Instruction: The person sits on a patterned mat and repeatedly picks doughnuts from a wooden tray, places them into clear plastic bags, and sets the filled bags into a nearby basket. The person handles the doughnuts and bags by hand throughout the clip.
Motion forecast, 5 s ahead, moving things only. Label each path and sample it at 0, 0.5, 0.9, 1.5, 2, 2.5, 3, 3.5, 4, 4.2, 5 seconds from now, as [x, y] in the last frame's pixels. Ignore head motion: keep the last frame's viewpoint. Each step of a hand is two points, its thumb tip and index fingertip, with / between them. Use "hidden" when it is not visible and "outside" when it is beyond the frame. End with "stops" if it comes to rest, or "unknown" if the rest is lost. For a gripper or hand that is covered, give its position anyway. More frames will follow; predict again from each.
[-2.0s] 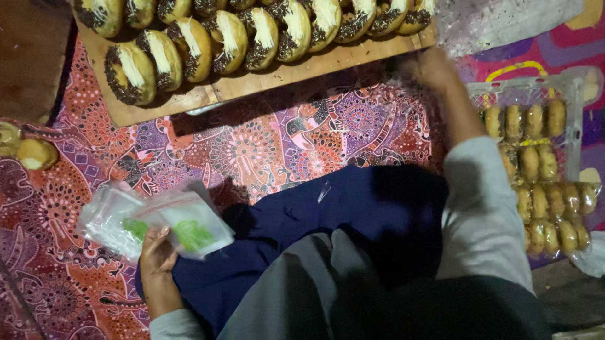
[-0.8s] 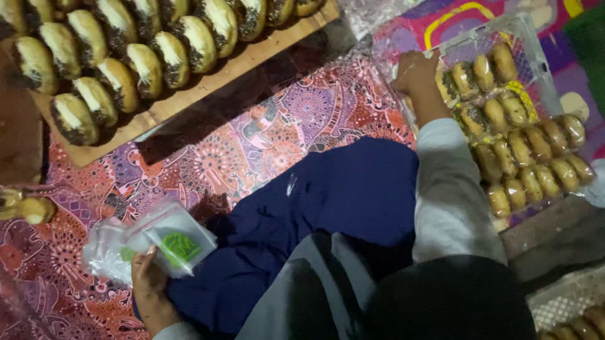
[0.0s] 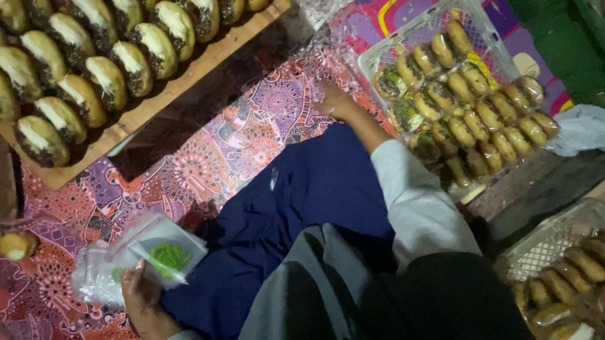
stack of clear plastic bags with green logo: [163, 251] [162, 243] [164, 247] [134, 247] [127, 269] [105, 295] [105, 284] [125, 259] [127, 252] [160, 246] [184, 188]
left hand: [142, 258]/[140, 258] [139, 255]/[135, 261] [144, 258]/[141, 255] [121, 264]/[113, 256] [117, 289]/[108, 269] [111, 303]/[102, 282] [108, 297]/[98, 271] [121, 279]/[110, 261] [122, 269]/[116, 253] [148, 255]/[147, 248] [179, 196]/[178, 194]
right hand: [319, 103]/[332, 80] [322, 90]/[349, 72] [314, 92]/[325, 69] [248, 163]/[248, 160] [227, 215]/[217, 201] [234, 218]/[239, 214] [164, 215]/[147, 204] [188, 121]/[195, 119] [230, 128]/[213, 124] [285, 47]/[290, 47] [204, 170]/[208, 142]

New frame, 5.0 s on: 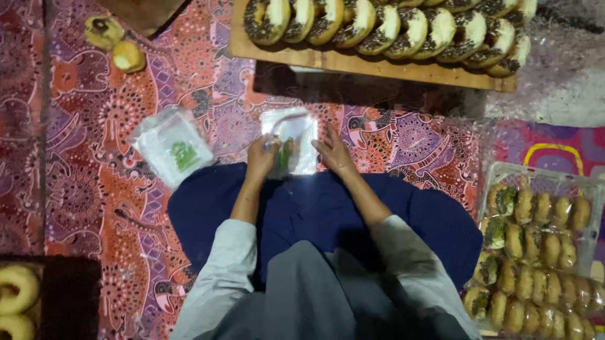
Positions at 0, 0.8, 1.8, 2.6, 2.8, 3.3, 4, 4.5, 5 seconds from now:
stack of clear plastic bags with green logo: [289, 142] [273, 148] [303, 142] [305, 146] stops
single clear plastic bag with green logo: hidden [226, 238] hidden [329, 138] [345, 157] [340, 178] [318, 178] [288, 161] [291, 162]
left hand: [277, 145]/[275, 142] [208, 227]/[201, 224] [291, 162]/[269, 132] [296, 170]/[316, 136] [322, 145]/[336, 131] [335, 150]/[345, 152] [315, 149]/[324, 153] [280, 140]/[288, 147] [281, 139]/[287, 148]
right hand: [312, 142]/[327, 124] [235, 227]/[237, 218] [308, 150]/[302, 141] [311, 168]/[316, 144] [331, 183]/[339, 155] [574, 270]/[597, 275] [474, 256]/[476, 253] [440, 301]/[450, 301] [488, 291]/[502, 280]

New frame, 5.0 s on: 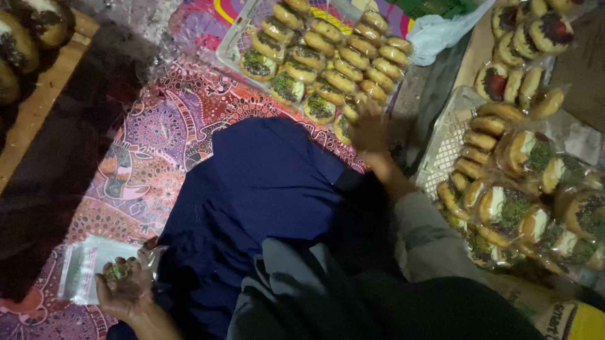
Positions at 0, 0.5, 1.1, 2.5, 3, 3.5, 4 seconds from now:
single clear plastic bag with green logo: [130, 270] [144, 264] [146, 268] [150, 267] [146, 272] stops
left hand: [94, 277]/[108, 274] [111, 265]/[124, 257] [116, 270]/[127, 257] [120, 267]/[133, 253] [111, 276]/[123, 267] stops
right hand: [350, 127]/[347, 109] [356, 107]/[367, 86] [387, 74]/[403, 58] [359, 122]/[374, 88] [342, 131]/[353, 99] [298, 127]/[289, 106] [285, 118]/[276, 96]

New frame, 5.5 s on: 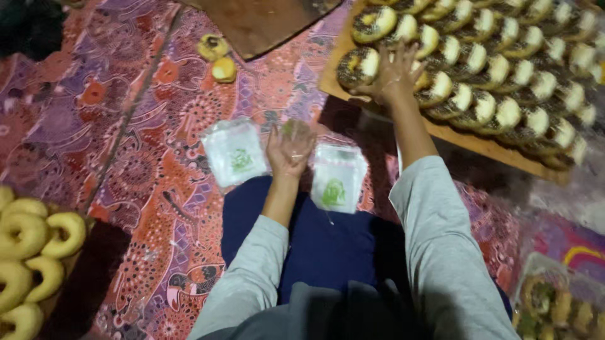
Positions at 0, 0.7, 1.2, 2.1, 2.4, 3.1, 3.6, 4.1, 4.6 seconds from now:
loose pile of clear plastic bags with green logo: [234, 152] [234, 152] [239, 145] [325, 37] [325, 37] hidden hidden hidden hidden
chocolate sprinkle and cream doughnut: [359, 68] [279, 157] [327, 148] [349, 143] [310, 168] [274, 230] [256, 247] [263, 216] [263, 231]
single clear plastic bag with green logo: [295, 140] [263, 146] [324, 145] [347, 139] [308, 166] [274, 225] [259, 236] [260, 213] [261, 227]
left hand: [273, 125]/[290, 122] [247, 140]/[264, 119] [242, 156]/[211, 157] [332, 145]/[319, 108] [322, 202]/[313, 171] [256, 216]/[261, 211] [249, 215]/[256, 214] [254, 225]/[247, 211] [238, 217]/[246, 215]
right hand: [355, 95]/[383, 46] [292, 176]/[305, 138] [332, 166]/[353, 144] [344, 161]/[366, 137] [313, 177]/[327, 150] [299, 212]/[300, 208] [255, 224]/[242, 211] [287, 230]/[284, 205] [277, 201]/[274, 200]

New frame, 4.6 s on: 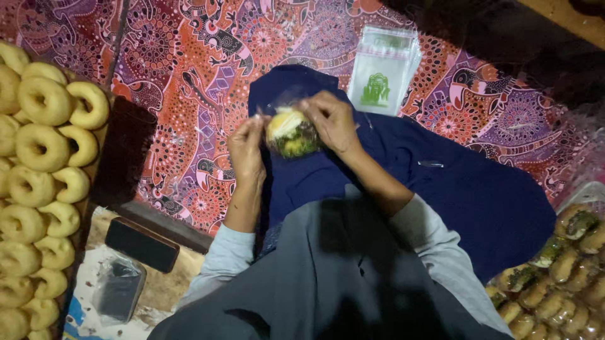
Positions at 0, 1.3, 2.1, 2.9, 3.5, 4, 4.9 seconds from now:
chocolate sprinkle and cream doughnut: [292, 133] [445, 110] stops
chocolate sprinkle and cream doughnut: hidden hidden hidden outside outside [348, 44] [287, 120]
single clear plastic bag with green logo: [290, 128] [444, 110] stops
single clear plastic bag with green logo: hidden [392, 73] [472, 32] outside outside [347, 42] [290, 111]
left hand: [258, 114]/[266, 114] [380, 74]/[383, 69] [434, 75]/[440, 36] outside [431, 41]/outside [371, 118]/[361, 73] [258, 108]/[260, 99]
right hand: [305, 101]/[301, 100] [417, 62]/[434, 53] [451, 54]/[479, 17] [457, 4]/outside [400, 15]/outside [356, 69]/[375, 26] [344, 59]/[343, 52]

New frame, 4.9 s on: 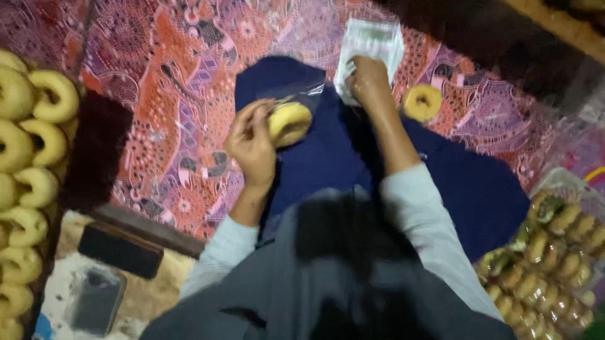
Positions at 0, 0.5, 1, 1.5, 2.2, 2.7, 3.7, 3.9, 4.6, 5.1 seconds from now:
chocolate sprinkle and cream doughnut: [288, 124] [262, 124] [275, 142] [285, 147] [294, 116] [454, 95] [482, 99] stops
single clear plastic bag with green logo: [291, 115] [264, 119] [276, 133] [285, 140] [295, 116] [458, 95] [487, 98] stops
single clear plastic bag with green logo: hidden hidden hidden hidden hidden hidden [391, 70] [381, 70] [443, 51] outside
left hand: [261, 112]/[263, 103] [241, 111]/[248, 102] [254, 126]/[250, 117] [237, 128]/[257, 132] [260, 133]/[264, 142] [377, 88]/[376, 91] [387, 63]/[386, 47] [374, 74]/[376, 67] [425, 47]/[430, 40] [458, 47]/[458, 19]
right hand: [339, 66]/[338, 60] [301, 123]/[292, 110] [298, 113]/[294, 106] [290, 113]/[290, 118] [315, 113]/[324, 123] [455, 88]/[449, 84] [570, 106]/[549, 106] [461, 85]/[463, 80] [443, 65]/[450, 45] [450, 54]/[458, 25]

